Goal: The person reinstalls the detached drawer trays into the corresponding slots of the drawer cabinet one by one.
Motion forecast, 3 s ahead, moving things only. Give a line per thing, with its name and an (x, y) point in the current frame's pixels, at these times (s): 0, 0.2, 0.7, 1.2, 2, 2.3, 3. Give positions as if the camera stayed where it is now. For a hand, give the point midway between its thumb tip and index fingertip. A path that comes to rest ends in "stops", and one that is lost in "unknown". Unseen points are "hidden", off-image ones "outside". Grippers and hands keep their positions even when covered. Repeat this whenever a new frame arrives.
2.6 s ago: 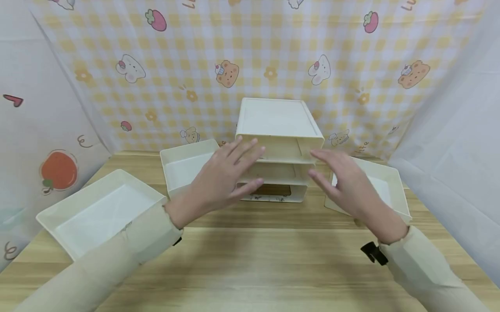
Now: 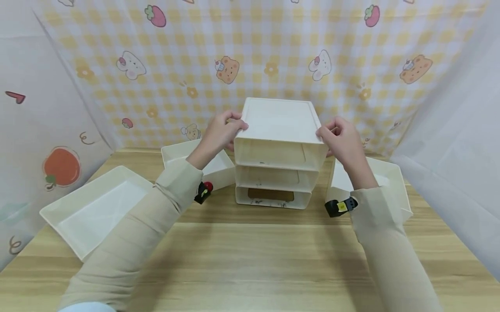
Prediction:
left hand: (243, 121) (243, 122) (243, 126) (243, 126) (238, 134) (226, 144) (147, 165)
right hand: (319, 132) (321, 134) (323, 137) (324, 138) stops

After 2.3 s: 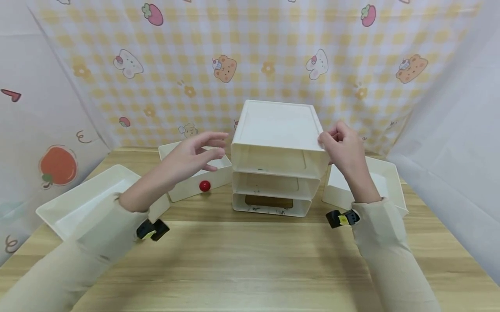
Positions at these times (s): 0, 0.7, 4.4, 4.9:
left hand: (222, 143) (143, 163) unknown

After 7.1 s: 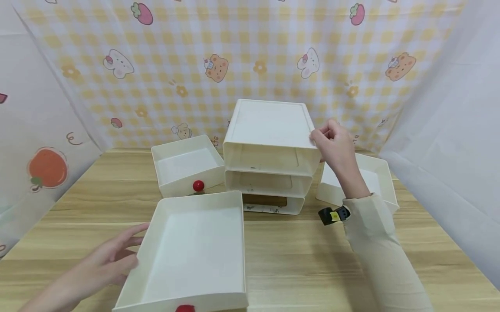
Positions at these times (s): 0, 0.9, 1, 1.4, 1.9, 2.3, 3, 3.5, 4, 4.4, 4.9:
cream drawer tray with red knob: (194, 255) (244, 257) (246, 257) (254, 256) (256, 252) (258, 246) (263, 243) (264, 238) (263, 233) (264, 229) (264, 226)
left hand: (141, 242) (198, 234) (201, 234) (209, 231) (212, 226) (216, 223) (222, 226) (222, 220) (221, 216) (222, 213) (222, 208)

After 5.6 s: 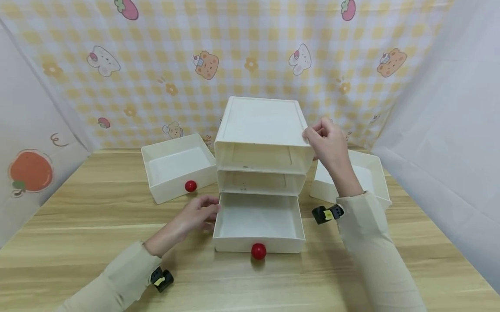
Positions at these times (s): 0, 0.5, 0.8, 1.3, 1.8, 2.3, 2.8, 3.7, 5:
cream drawer tray with red knob: (259, 222) (260, 222) (260, 222) (264, 219) (266, 219) (267, 219) (269, 218) (273, 216) (274, 209)
left hand: (216, 206) (217, 199) (244, 221) (262, 238) (261, 240) (262, 239) (264, 236) (265, 223) (262, 203)

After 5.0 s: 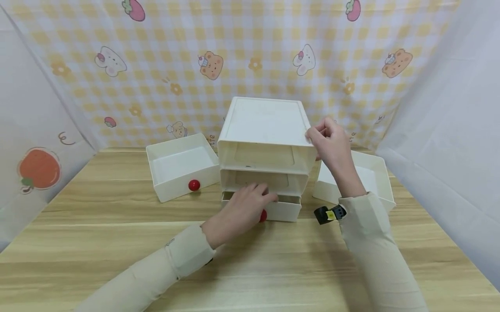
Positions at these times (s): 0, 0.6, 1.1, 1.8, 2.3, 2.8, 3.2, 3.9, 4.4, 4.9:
cream drawer tray with red knob: (277, 209) (277, 205) (277, 206) (276, 204) (275, 203) (276, 203) (274, 203) (261, 202) stops
left hand: (265, 202) (264, 199) (265, 206) (263, 207) (262, 206) (261, 207) (258, 210) (225, 198) (183, 178) (151, 168)

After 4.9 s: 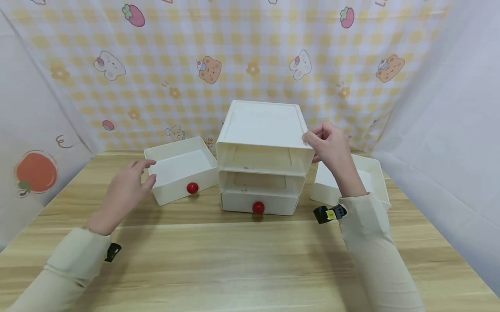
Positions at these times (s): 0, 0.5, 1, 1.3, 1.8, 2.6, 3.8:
cream drawer tray with red knob: (181, 170) (181, 170) (181, 170) (181, 170) (182, 169) (181, 171) (167, 178)
left hand: (150, 170) (141, 167) (143, 169) (146, 172) (146, 172) (144, 174) (122, 180)

